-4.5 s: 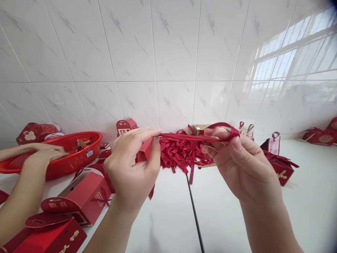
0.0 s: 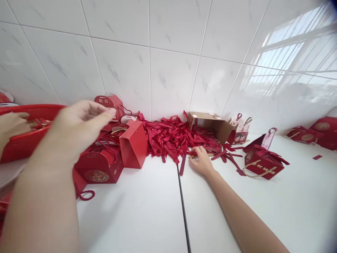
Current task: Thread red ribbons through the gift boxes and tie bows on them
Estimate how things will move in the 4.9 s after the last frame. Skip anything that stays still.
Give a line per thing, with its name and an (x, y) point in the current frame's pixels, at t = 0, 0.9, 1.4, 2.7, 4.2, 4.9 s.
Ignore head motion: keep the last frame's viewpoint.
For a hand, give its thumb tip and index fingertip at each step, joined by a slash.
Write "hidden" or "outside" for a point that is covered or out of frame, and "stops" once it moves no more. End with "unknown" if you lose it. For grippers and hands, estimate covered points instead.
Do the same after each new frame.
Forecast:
tan handle strap with gold stud: hidden (173, 171) (192, 194) (176, 185) (177, 173) (190, 170)
red triangular gift box: (134, 144) (134, 144) (134, 144) (130, 146) (178, 169) (188, 163)
right hand: (191, 157)/(192, 153) (182, 137)/(175, 137) (188, 151)/(184, 153) (180, 149)/(180, 144) (189, 148)/(190, 147) (197, 143)/(206, 141)

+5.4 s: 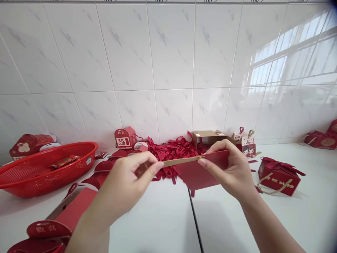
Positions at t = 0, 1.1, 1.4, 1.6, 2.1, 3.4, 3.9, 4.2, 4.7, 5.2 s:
tan handle strap with gold stud: (176, 162) (178, 207) (174, 201) (175, 200) (176, 200) (182, 195) (168, 201) (168, 203) (169, 197) (164, 216)
red triangular gift box: (201, 172) (189, 180) (191, 180) (193, 180) (195, 181) (191, 179) (192, 181) (191, 181) (195, 171) hidden
left hand: (161, 165)/(155, 175) (186, 189)/(191, 182) (176, 178)/(188, 176) (178, 178)/(191, 181) (179, 181)/(191, 183) (182, 186)/(188, 191) (189, 193)/(194, 193) (187, 192)/(195, 199) (184, 190)/(193, 184) (179, 192)/(190, 192)
right hand: (199, 161)/(209, 159) (193, 190)/(200, 186) (195, 185)/(202, 181) (195, 185)/(200, 180) (194, 186)/(198, 181) (194, 190)/(201, 185) (197, 195)/(211, 194) (195, 195)/(190, 177) (196, 191)/(199, 190) (196, 203)/(202, 206)

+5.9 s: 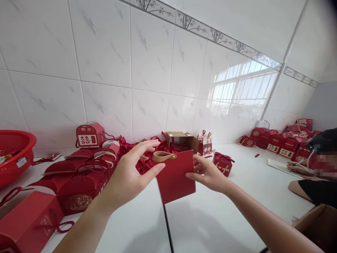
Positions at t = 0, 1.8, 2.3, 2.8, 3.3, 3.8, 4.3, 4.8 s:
tan handle strap with gold stud: (162, 156) hidden hidden (222, 145) stops
red triangular gift box: (176, 177) hidden (214, 157) stops
small red gift box with cord handle: (83, 191) (95, 199) (134, 202) (134, 202) (134, 202) (140, 199) stops
red satin ribbon: hidden hidden hidden hidden (170, 149) (170, 150) (187, 139) (181, 188)
right hand: (188, 174)/(185, 163) (103, 195)/(106, 198) (146, 225)/(154, 223) (156, 175)/(156, 178) (174, 141)/(171, 141) (177, 146)/(176, 144) (198, 133)/(195, 131) (166, 180)/(178, 178)

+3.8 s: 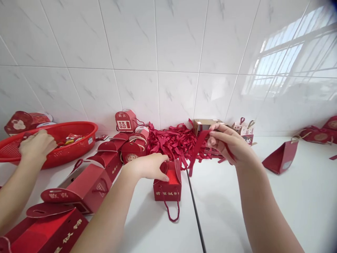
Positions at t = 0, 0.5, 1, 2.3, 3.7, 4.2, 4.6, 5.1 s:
small red gift box with cord handle: (168, 183) (169, 181) (169, 182) (169, 182) (170, 185) (169, 183) (180, 185) (180, 185)
red satin ribbon: (203, 139) (228, 126) (215, 184) (211, 190) (205, 216) (208, 173) (190, 175) (189, 177)
left hand: (168, 179)/(168, 164) (168, 181)/(173, 164) (171, 178)/(175, 165) (176, 175)/(178, 169) (165, 171)/(163, 165) (158, 161)/(162, 159) unknown
right hand: (212, 134)/(211, 131) (249, 118)/(244, 115) (197, 171)/(211, 171) (194, 177)/(207, 175) (178, 166)/(178, 169) (224, 146)/(227, 153) (176, 161)/(178, 162) (173, 161)/(174, 165)

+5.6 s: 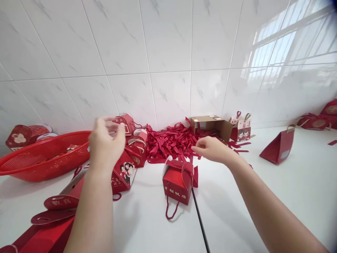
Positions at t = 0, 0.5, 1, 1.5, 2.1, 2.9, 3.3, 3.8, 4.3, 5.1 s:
small red gift box with cord handle: (178, 182) (176, 192) (182, 230) (184, 233) (183, 236) stops
red satin ribbon: (182, 166) (180, 175) (180, 196) (187, 193) (181, 189) (182, 197) (182, 204) (180, 216) (180, 217) (181, 213)
left hand: (127, 125)/(122, 121) (172, 160)/(168, 163) (169, 192)/(162, 201) (170, 195)/(163, 192) (163, 229)/(162, 220) (124, 186)/(134, 181) (128, 169)/(131, 156) (123, 127)/(133, 122) (132, 134)/(138, 131) (175, 161)/(174, 153)
right hand: (191, 149)/(201, 154) (184, 189)/(193, 181) (198, 199)/(207, 210) (215, 188)/(220, 198) (209, 225)/(201, 215) (229, 167)/(231, 169) (224, 155)/(218, 155) (213, 146)/(208, 154) (222, 133)/(209, 138) (185, 161)/(181, 174)

